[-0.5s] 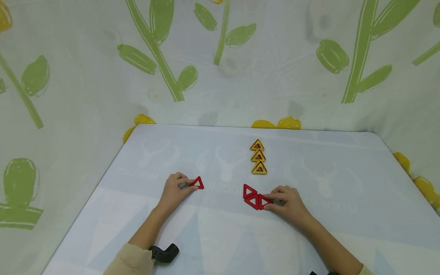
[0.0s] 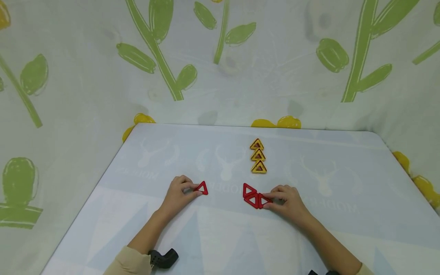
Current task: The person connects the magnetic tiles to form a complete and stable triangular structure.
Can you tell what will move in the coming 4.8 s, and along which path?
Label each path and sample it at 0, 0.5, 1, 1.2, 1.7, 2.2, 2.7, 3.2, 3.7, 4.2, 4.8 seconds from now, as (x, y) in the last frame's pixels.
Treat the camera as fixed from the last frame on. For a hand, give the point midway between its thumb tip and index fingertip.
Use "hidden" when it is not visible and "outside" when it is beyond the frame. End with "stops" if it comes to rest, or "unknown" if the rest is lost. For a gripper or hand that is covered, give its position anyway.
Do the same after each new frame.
single red triangular magnetic tile: (202, 188) (209, 192) (218, 197) (223, 200) (232, 206) (238, 208) (243, 208) (245, 206) (246, 207) (248, 209) (255, 210)
left hand: (198, 191) (206, 196) (215, 200) (220, 204) (229, 209) (235, 210) (240, 212) (242, 210) (242, 197) (245, 191) (246, 193)

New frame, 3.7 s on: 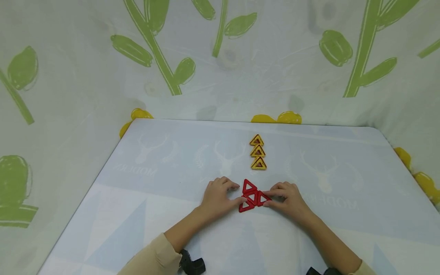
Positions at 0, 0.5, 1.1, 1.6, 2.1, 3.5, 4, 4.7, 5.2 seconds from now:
single red triangular magnetic tile: (245, 205) (247, 207) (255, 207) (258, 204) stops
left hand: (242, 195) (245, 188) (245, 190) (245, 189) (245, 189) (252, 191) (254, 194) (252, 188) (251, 191)
right hand: (263, 200) (264, 199) (268, 194) (270, 192) (270, 191) (266, 194) (264, 196) (261, 199) (260, 205)

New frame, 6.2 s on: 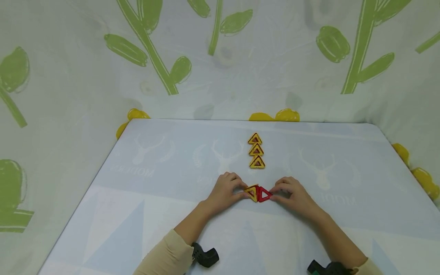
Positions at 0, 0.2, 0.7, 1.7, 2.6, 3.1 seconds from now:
red and yellow magnetic tile assembly: (253, 193) (254, 193) (254, 193) (257, 193) (257, 183) (258, 178)
left hand: (247, 194) (247, 195) (247, 195) (250, 196) (251, 188) (252, 183)
right hand: (270, 198) (269, 197) (268, 196) (262, 196) (263, 188) (263, 182)

